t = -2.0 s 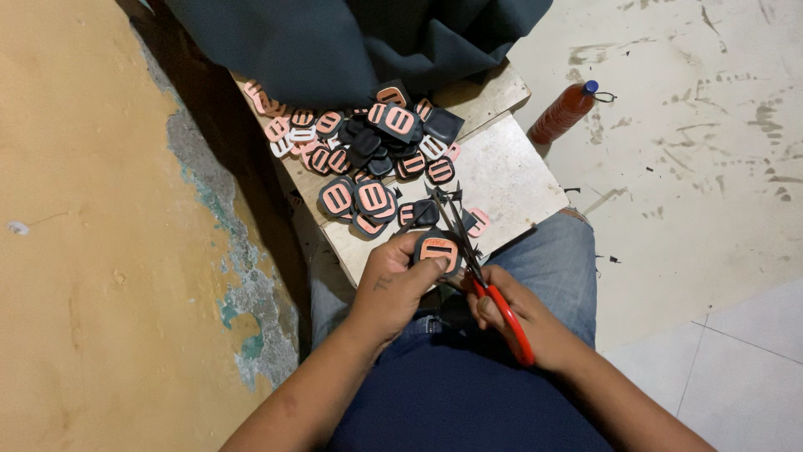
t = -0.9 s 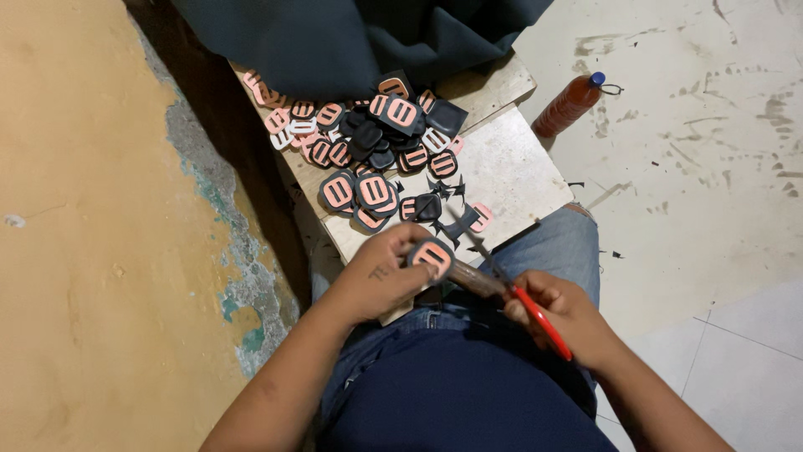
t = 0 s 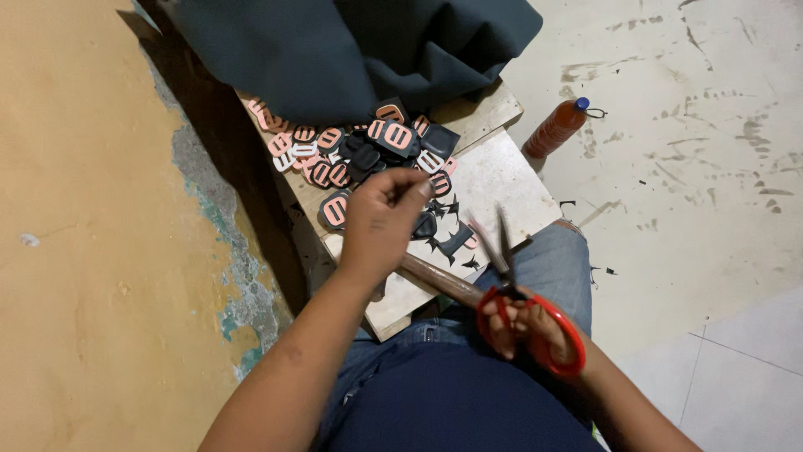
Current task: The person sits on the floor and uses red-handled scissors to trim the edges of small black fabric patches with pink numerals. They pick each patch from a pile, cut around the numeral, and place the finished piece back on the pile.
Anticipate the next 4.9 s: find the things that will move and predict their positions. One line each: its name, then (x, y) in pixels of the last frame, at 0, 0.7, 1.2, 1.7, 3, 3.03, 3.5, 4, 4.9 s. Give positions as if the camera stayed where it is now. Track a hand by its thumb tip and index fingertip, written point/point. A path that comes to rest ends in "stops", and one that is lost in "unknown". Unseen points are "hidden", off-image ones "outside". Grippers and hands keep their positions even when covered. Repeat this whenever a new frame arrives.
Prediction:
red-handled scissors: (512, 289) (547, 281) (542, 263) (537, 265) (493, 259) (492, 260) (464, 263) (468, 270) (477, 279)
black patch with pink numeral: (397, 137) (397, 137) (397, 137) (397, 137) (406, 175) (412, 183) (425, 237) (425, 244) (436, 260)
left hand: (427, 195)/(428, 186) (443, 237)/(446, 216) (439, 227)/(442, 220) (439, 175)/(436, 163) (414, 172)/(417, 176) (417, 179)/(422, 182) (432, 228)/(441, 231) (431, 236)/(440, 239) (446, 260)/(449, 255)
right hand: (539, 304)/(487, 309) (562, 289)/(519, 291) (562, 266)/(518, 279) (553, 262)/(514, 277) (488, 287)/(482, 274) (486, 286)/(479, 274) (457, 289)/(455, 280) (468, 293)/(462, 289) (477, 312)/(472, 298)

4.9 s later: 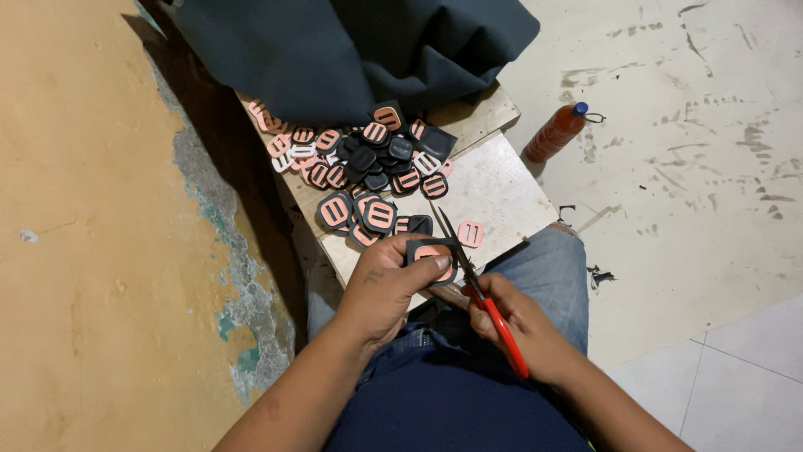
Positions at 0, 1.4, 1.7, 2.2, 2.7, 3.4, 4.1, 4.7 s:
red-handled scissors: (474, 281) (500, 286) (523, 256) (467, 285) (476, 292) (483, 294) (475, 296) (492, 299)
black patch with pink numeral: (432, 261) (445, 299) (462, 289) (428, 257) (424, 259) (419, 261) (431, 271) (430, 273)
left hand: (443, 262)/(445, 256) (452, 318)/(444, 289) (467, 303)/(468, 291) (433, 255)/(442, 259) (430, 257)/(439, 256) (429, 267)/(431, 252) (441, 281)/(446, 265) (440, 285)/(446, 272)
right hand: (473, 315)/(469, 301) (490, 320)/(492, 305) (486, 296)/(493, 273) (465, 318)/(461, 306) (480, 320)/(470, 314) (486, 321)/(479, 317) (476, 324)/(471, 318) (485, 324)/(489, 315)

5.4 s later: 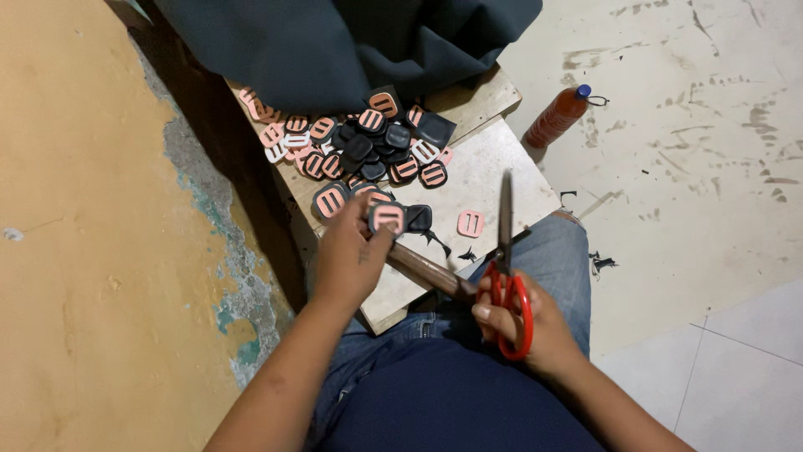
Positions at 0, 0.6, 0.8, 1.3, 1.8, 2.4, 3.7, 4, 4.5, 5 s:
red-handled scissors: (504, 269) (470, 283) (471, 278) (479, 268) (486, 267) (480, 262) (491, 287) (489, 288) (477, 280) (477, 270)
black patch with pink numeral: (435, 129) (435, 129) (435, 129) (435, 129) (449, 146) (430, 196) (433, 249) (434, 241) (431, 227) (440, 241)
left hand: (397, 231)/(388, 205) (434, 203)/(431, 188) (415, 171)/(427, 152) (422, 160)/(424, 149) (443, 165)/(440, 132) (427, 190)/(436, 196) (441, 248)/(442, 254) (433, 234)/(432, 225) (440, 230)/(444, 226) (452, 241)/(460, 241)
right hand: (480, 308)/(483, 291) (502, 304)/(450, 316) (498, 292)/(451, 313) (486, 279)/(457, 295) (487, 284)/(462, 291) (474, 286)/(469, 288) (499, 319)/(497, 311) (495, 319)/(491, 312) (484, 305)/(467, 302) (480, 296)/(466, 288)

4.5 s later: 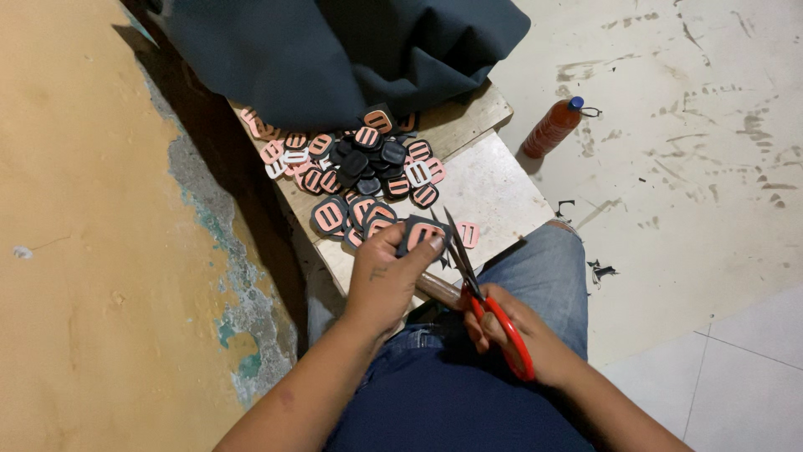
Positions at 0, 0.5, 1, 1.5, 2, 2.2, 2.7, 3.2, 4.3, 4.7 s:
red-handled scissors: (474, 290) (474, 280) (479, 291) (489, 290) (469, 304) (463, 303) (469, 285) (483, 286) (471, 293) (475, 300)
black patch with pink numeral: (425, 239) (434, 252) (426, 254) (427, 259) (386, 221) (392, 225) (425, 255) (418, 263) (430, 270) (423, 274)
left hand: (436, 241)/(439, 237) (448, 251)/(456, 252) (440, 258)/(444, 254) (440, 268)/(443, 259) (399, 222)/(397, 211) (404, 227)/(404, 220) (438, 257)/(441, 251) (430, 262)/(435, 249) (440, 271)/(446, 272) (428, 276)/(439, 273)
right hand: (481, 314)/(465, 312) (477, 306)/(463, 298) (486, 321)/(476, 311) (489, 320)/(486, 317) (469, 333)/(463, 321) (466, 328)/(460, 323) (472, 313)/(460, 303) (486, 314)/(474, 309) (469, 322)/(461, 308) (481, 334)/(475, 323)

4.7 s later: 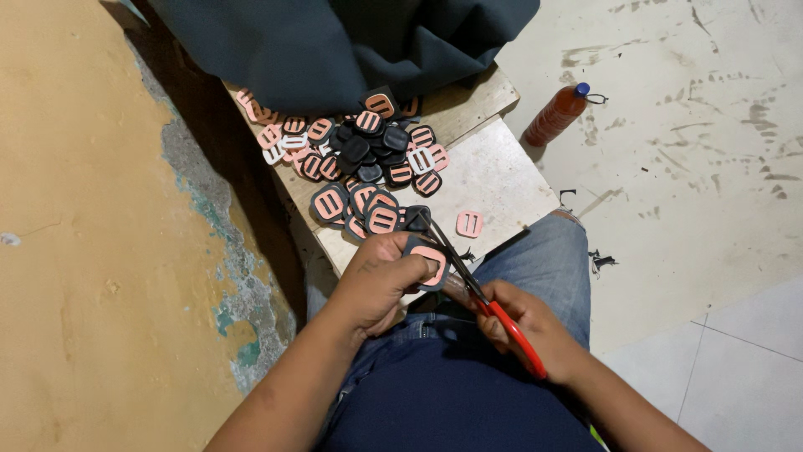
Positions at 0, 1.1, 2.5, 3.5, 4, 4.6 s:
red-handled scissors: (477, 290) (476, 285) (479, 292) (475, 291) (460, 290) (469, 280)
black patch with pink numeral: (427, 264) (429, 260) (427, 266) (366, 213) stops
left hand: (431, 266)/(441, 262) (435, 261)/(434, 243) (437, 268)/(442, 262) (376, 210)/(338, 167) (417, 231)/(420, 218) (397, 262)/(400, 254)
right hand: (483, 324)/(476, 313) (480, 315)/(471, 307) (480, 324)/(478, 315) (480, 316)/(475, 312) (486, 304)/(440, 315) (484, 309)/(454, 301)

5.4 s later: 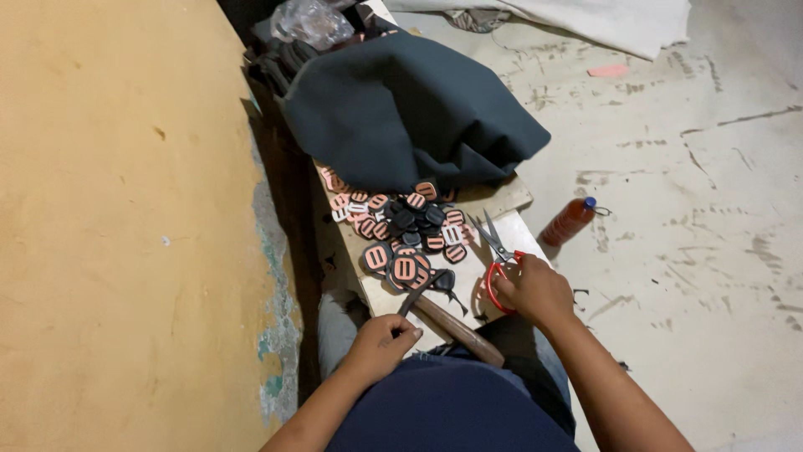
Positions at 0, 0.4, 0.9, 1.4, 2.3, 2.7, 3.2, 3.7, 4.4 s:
red-handled scissors: (502, 256) (498, 259) (497, 267) (482, 291) (482, 308) (490, 319) (493, 325) (483, 313) (474, 305)
black patch with pink numeral: (425, 191) (425, 191) (423, 219) (421, 251) (438, 267) (435, 271) (436, 273) (432, 254) (440, 271)
left hand: (419, 332)/(411, 338) (420, 255)/(417, 244) (425, 197)/(422, 187) (422, 246)/(426, 245) (441, 263)/(452, 269) (440, 272)/(442, 283) (440, 269)/(443, 271) (434, 258)/(440, 258) (442, 270)/(455, 271)
right hand: (493, 278)/(521, 265) (490, 279)/(515, 264) (491, 286)/(514, 266) (478, 315)/(481, 301) (484, 331)/(474, 324) (498, 348)/(491, 340) (500, 352)/(495, 349) (486, 331)/(477, 334) (474, 329)/(465, 318)

